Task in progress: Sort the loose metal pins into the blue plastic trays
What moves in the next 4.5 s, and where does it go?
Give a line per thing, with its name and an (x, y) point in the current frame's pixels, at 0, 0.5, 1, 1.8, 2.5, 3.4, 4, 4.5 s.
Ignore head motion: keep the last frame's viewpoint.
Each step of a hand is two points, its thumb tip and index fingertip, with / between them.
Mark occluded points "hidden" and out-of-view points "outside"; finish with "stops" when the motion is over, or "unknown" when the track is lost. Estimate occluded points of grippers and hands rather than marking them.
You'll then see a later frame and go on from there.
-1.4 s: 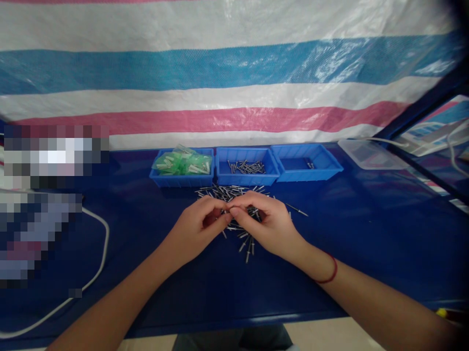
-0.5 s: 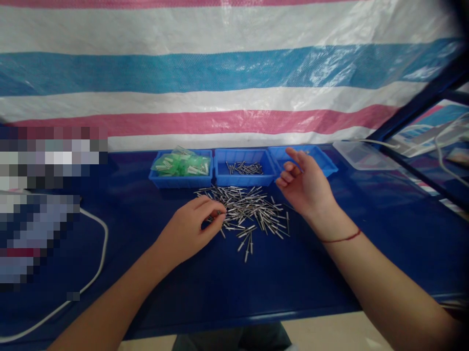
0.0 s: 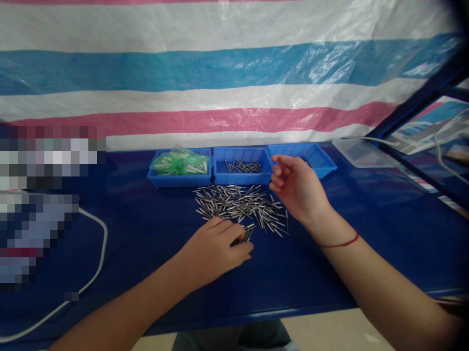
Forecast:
left hand: (248, 255)/(249, 250) (231, 226)/(237, 225) (220, 205)/(221, 201) (224, 209)/(227, 209) (223, 210)/(220, 207) (246, 239)/(244, 239) (225, 210)/(230, 208) (224, 208)/(229, 209)
right hand: (280, 160)/(275, 160) (254, 181)/(249, 185) (231, 207)/(230, 200) (234, 202)/(236, 204) (231, 210)/(227, 213) (285, 157)/(269, 165) (241, 199)/(232, 201) (232, 204)/(231, 204)

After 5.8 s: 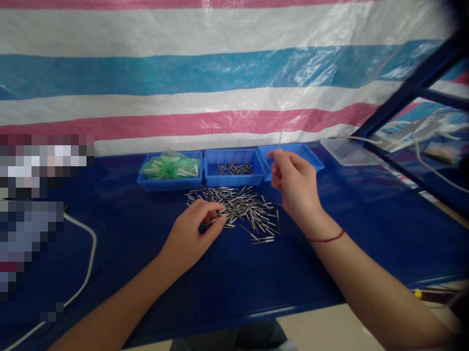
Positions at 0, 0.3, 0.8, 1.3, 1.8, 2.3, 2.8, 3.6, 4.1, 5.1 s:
silver metal pin: hidden hidden hidden (262, 248) (262, 248) (262, 248) (262, 248) (262, 250) (225, 195) (224, 193)
left hand: (222, 219)/(224, 210) (256, 243)/(257, 235) (255, 234)/(254, 237) (230, 203)/(227, 205) (218, 187)/(214, 190) (231, 200)/(233, 203) (230, 200)/(227, 197) (257, 253)/(256, 248) (225, 203)/(226, 204) (221, 199)/(222, 197)
right hand: (274, 153)/(267, 161) (286, 145)/(272, 159) (266, 155)/(257, 169) (244, 177)/(241, 190) (227, 203)/(224, 203) (232, 194)/(234, 197) (233, 195)/(230, 194) (281, 148)/(271, 151) (230, 198)/(226, 203) (227, 200)/(221, 200)

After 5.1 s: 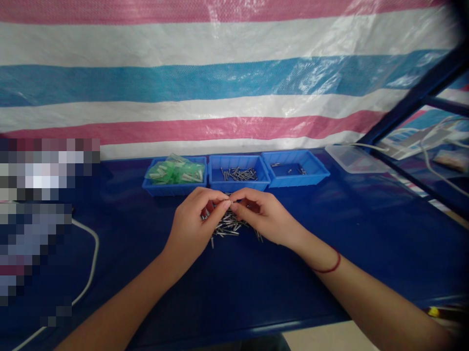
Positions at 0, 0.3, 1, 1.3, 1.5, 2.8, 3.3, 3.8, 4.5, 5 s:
left hand: (226, 205)/(227, 204) (222, 202)/(223, 201) (227, 211)/(229, 207) (236, 229)/(232, 214) (233, 223)/(232, 217) (223, 204)/(225, 198) (225, 203)/(227, 199) (222, 201)/(227, 198) (224, 208)/(229, 205) (224, 211)/(225, 214)
right hand: (232, 207)/(226, 206) (236, 200)/(237, 200) (299, 152)/(286, 157) (265, 172)/(259, 177) (252, 182)/(249, 188) (231, 207)/(226, 209) (230, 208)/(225, 209) (235, 201)/(235, 203) (297, 155)/(295, 159) (262, 179)/(258, 178)

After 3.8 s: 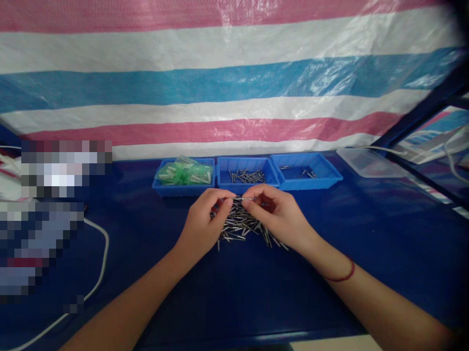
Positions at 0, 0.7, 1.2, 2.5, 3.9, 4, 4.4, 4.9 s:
left hand: (230, 202)/(236, 200) (232, 209)/(237, 206) (233, 213)/(233, 215) (241, 211)/(248, 214) (237, 220)/(236, 221) (237, 220)/(234, 220) (233, 224)/(232, 224) (233, 214)/(232, 216)
right hand: (244, 203)/(244, 204) (310, 157)/(307, 161) (272, 181)/(268, 180) (245, 207)/(247, 209) (278, 176)/(270, 179) (275, 179)/(269, 181) (272, 182)/(266, 184) (257, 193)/(251, 196)

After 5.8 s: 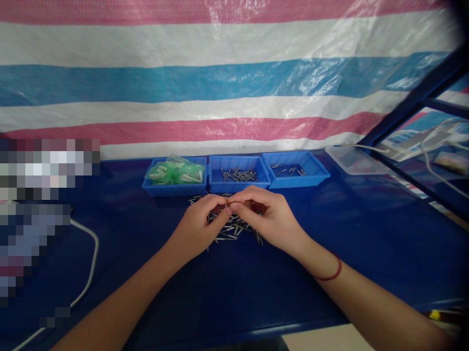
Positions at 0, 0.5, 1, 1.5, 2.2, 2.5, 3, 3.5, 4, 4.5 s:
silver metal pin: (229, 203) (233, 184) hidden hidden hidden hidden hidden hidden hidden hidden
left hand: (231, 209)/(233, 210) (226, 207)/(227, 199) (222, 220)/(225, 221) (222, 209)/(221, 212) (229, 210)/(230, 210) (229, 209)/(232, 211) (231, 210)/(231, 210) (224, 203)/(223, 201) (222, 215)/(229, 214) (225, 223)/(224, 223)
right hand: (234, 207)/(227, 204) (241, 194)/(237, 198) (285, 159)/(269, 164) (244, 193)/(238, 197) (230, 205)/(230, 204) (231, 205)/(229, 203) (230, 206)/(230, 205) (234, 205)/(228, 207) (282, 160)/(276, 159) (252, 185)/(246, 183)

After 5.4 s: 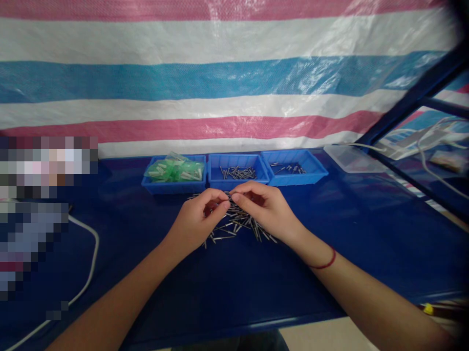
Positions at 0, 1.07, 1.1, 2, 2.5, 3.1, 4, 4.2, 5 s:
silver metal pin: (229, 196) (272, 151) (283, 147) hidden hidden hidden hidden hidden hidden
left hand: (229, 205)/(229, 203) (224, 203)/(226, 187) (225, 205)/(227, 192) (239, 227)/(238, 228) (234, 224)/(237, 223) (225, 209)/(228, 211) (224, 201)/(225, 201) (224, 201)/(225, 201) (226, 208)/(228, 197)
right hand: (232, 198)/(231, 199) (266, 166)/(261, 166) (273, 163)/(267, 163) (267, 172)/(261, 178) (257, 177)/(251, 187) (242, 191)/(238, 202) (229, 208)/(222, 207) (229, 207)/(224, 208) (266, 167)/(261, 182)

